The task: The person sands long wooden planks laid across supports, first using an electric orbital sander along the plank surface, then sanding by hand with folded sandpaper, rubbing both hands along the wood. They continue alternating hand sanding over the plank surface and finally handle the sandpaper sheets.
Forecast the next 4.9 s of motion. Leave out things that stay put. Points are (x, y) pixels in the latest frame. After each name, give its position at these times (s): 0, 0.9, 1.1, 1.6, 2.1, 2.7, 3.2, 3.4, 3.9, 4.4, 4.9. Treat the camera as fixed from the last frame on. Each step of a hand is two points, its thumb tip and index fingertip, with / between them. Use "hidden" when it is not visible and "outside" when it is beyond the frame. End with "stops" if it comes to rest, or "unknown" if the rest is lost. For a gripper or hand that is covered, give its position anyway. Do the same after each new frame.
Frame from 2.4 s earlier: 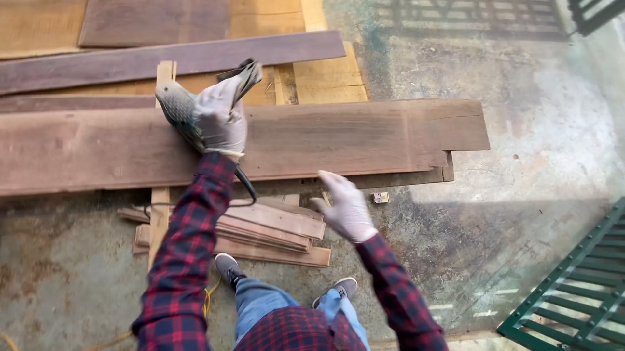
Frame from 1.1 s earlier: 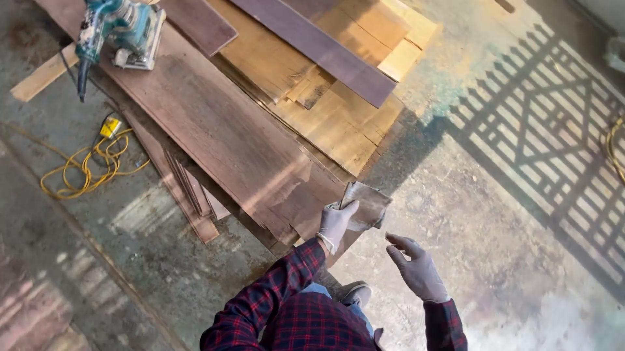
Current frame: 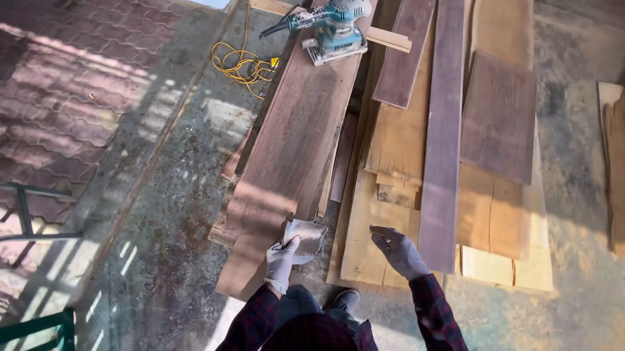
teal electric orbital sander: (334, 29) (334, 29) (297, 31) (268, 78) (201, 93) (205, 168) (72, 73) (77, 58) (96, 66) (113, 108) (90, 172)
folded gray-brown sandpaper sheets: (305, 240) (284, 209) (279, 201) (198, 232) (163, 158) (201, 208) (64, 78) (77, 63) (108, 74) (134, 123) (116, 194)
left hand: (297, 238)/(298, 235) (277, 211)/(281, 210) (272, 207)/(276, 205) (191, 240)/(194, 237) (157, 167)/(156, 162) (187, 204)/(203, 205) (79, 70)/(64, 80) (94, 57)/(80, 67) (124, 73)/(107, 80) (149, 123)/(132, 127) (135, 193)/(115, 200)
right hand: (373, 239)/(373, 228) (333, 99)/(340, 76) (314, 72)/(312, 35) (275, 69)/(298, 67) (260, 111)/(241, 104) (174, 206)/(198, 219) (109, 58)/(95, 63) (124, 44)/(111, 45) (157, 63)/(146, 63) (180, 108)/(168, 102) (162, 169)/(153, 161)

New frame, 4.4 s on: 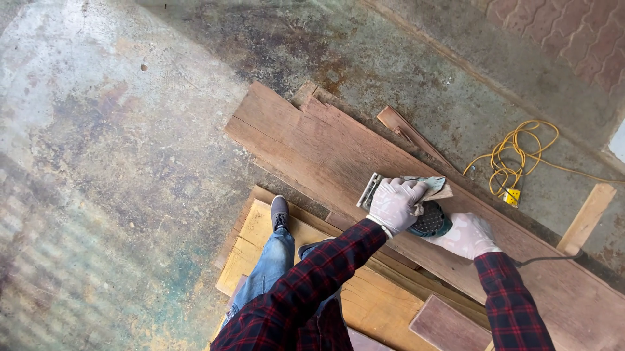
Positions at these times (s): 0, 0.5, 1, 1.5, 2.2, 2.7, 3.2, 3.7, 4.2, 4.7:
teal electric orbital sander: (415, 213) (353, 154) (290, 108) (346, 128) (424, 252) (449, 296) (438, 303) (417, 301) (375, 297) (325, 84)
folded gray-brown sandpaper sheets: (430, 189) (358, 123) (287, 72) (360, 95) (458, 244) (487, 296) (476, 301) (454, 304) (404, 322) (296, 92)
left hand: (420, 203)/(426, 184) (348, 140)/(353, 119) (282, 82)/(284, 66) (346, 103)/(358, 90) (436, 243)/(448, 234) (463, 295)/(474, 285) (451, 300)/(465, 292) (434, 300)/(450, 294) (396, 303)/(410, 317) (316, 100)/(298, 103)
right hand: (425, 239)/(445, 229) (358, 179)/(380, 173) (298, 133)/(320, 124) (340, 152)/(366, 152) (415, 279)/(433, 283) (442, 327)/(461, 322) (424, 335)/(439, 329) (394, 325)/(414, 319) (338, 292)/(342, 304) (357, 58)/(338, 40)

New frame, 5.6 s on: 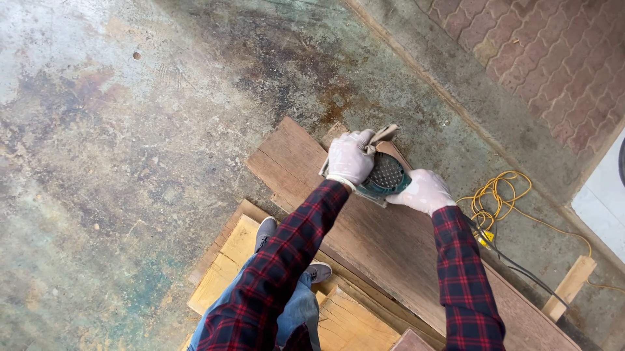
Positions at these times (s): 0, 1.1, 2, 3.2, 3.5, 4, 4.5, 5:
teal electric orbital sander: (379, 175) (388, 253) (379, 335) (368, 299) (364, 292) (356, 272) (320, 186) (310, 114)
folded gray-brown sandpaper sheets: (382, 136) (412, 231) (409, 332) (391, 286) (385, 275) (375, 250) (337, 149) (322, 66)
left hand: (370, 144)/(373, 135) (399, 232)/(407, 223) (393, 336)/(406, 327) (375, 292)/(386, 278) (366, 283)/(377, 269) (361, 256)/(372, 247) (324, 153)/(331, 144) (313, 69)/(317, 65)
right hand: (389, 202)/(403, 190) (381, 284)/(396, 277) outside (365, 328)/(380, 325) (361, 318)/(377, 309) (353, 298)/(369, 289) (317, 213)/(334, 207) (306, 142)/(326, 141)

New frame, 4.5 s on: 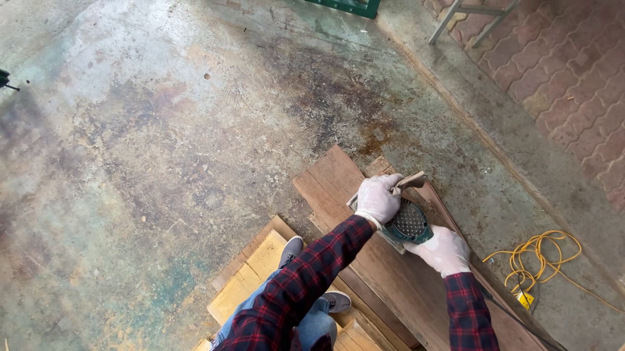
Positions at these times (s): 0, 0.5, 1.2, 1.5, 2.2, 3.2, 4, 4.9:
teal electric orbital sander: (401, 220) (377, 157) (348, 133) (355, 136) (374, 189) (425, 284) outside outside
folded gray-brown sandpaper sheets: (410, 182) (378, 114) (343, 92) (355, 94) (376, 148) (449, 251) outside outside
left hand: (399, 189)/(403, 179) (371, 119)/(373, 114) (340, 93)/(338, 90) (350, 96)/(349, 93) (366, 155)/(371, 147) (439, 252)/(447, 249) outside outside
right hand: (405, 246)/(418, 236) (380, 183)/(396, 176) (355, 158)/(371, 149) (360, 162)/(375, 155) (377, 215)/(391, 206) (411, 310)/(428, 310) outside outside

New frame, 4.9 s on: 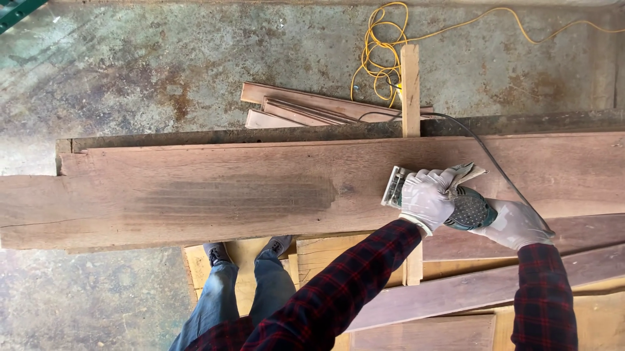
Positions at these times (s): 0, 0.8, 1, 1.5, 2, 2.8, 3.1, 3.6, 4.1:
teal electric orbital sander: (453, 204) (368, 191) (392, 180) (409, 168) (377, 182) (347, 195) (330, 201) (343, 198) (448, 197)
folded gray-brown sandpaper sheets: (465, 175) (375, 159) (416, 156) (443, 147) (409, 168) (370, 183) (342, 184) (254, 195) (227, 260)
left hand: (450, 189)/(454, 177) (358, 173)/(363, 154) (407, 175)/(408, 154) (426, 149)/(439, 138) (394, 177)/(401, 161) (360, 196)/(366, 179) (335, 201)/(338, 181) (249, 206)/(247, 194) (221, 272)/(217, 257)
right hand: (468, 228)/(479, 209) (378, 222)/(390, 209) (395, 215)/(411, 205) (398, 196)/(411, 201) (372, 217)/(383, 217) (342, 235)/(361, 243) (330, 240)/(354, 236) (348, 243)/(364, 242) (447, 240)/(462, 247)

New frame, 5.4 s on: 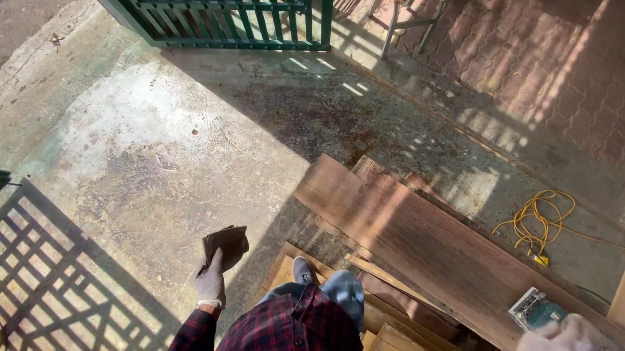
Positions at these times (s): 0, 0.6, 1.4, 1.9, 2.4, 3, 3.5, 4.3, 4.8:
teal electric orbital sander: (542, 316) outside outside outside outside outside outside outside outside
folded gray-brown sandpaper sheets: (226, 247) (243, 215) (437, 300) outside outside outside outside outside outside
left hand: (219, 249)/(218, 243) (233, 217)/(236, 214) (422, 295)/(423, 300) outside outside outside outside outside outside
right hand: (512, 315)/(529, 310) (458, 277)/(463, 281) (440, 318)/(495, 324) outside outside outside outside outside outside

